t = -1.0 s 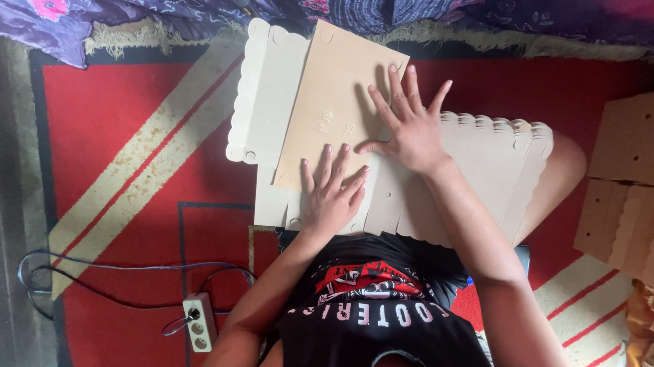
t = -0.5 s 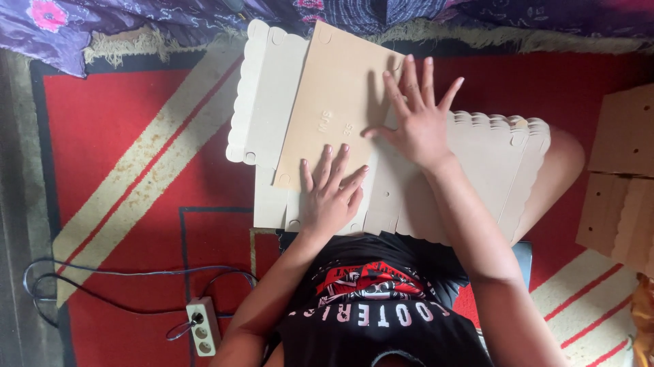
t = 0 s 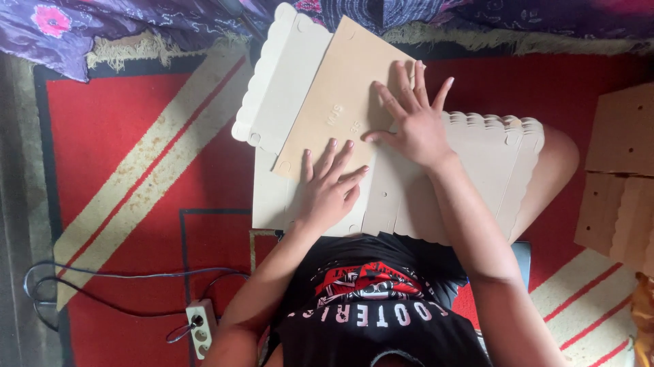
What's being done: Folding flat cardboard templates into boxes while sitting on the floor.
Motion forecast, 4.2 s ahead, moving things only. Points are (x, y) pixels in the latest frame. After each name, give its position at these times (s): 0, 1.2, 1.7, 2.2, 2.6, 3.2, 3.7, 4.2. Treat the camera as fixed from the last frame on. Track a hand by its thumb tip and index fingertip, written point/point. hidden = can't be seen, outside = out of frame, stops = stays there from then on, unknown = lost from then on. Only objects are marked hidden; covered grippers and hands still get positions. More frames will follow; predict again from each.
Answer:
scalloped cardboard box template: (327, 102) (344, 96) (347, 102) (350, 129) (321, 151) (296, 150) (282, 158) (293, 157)
left hand: (357, 186)/(367, 170) (330, 104)/(338, 90) (344, 109)/(339, 74) (325, 152)/(333, 151) (244, 191)/(257, 196) (212, 192)/(204, 194) (181, 178)/(179, 192) (193, 194)/(202, 195)
right hand: (363, 142)/(376, 83) (431, 118)/(431, 62) (436, 87)/(447, 58) (448, 78)/(471, 44) (424, 85)/(446, 51) (400, 103)/(417, 65) (420, 103)/(431, 63) (422, 116)/(460, 42)

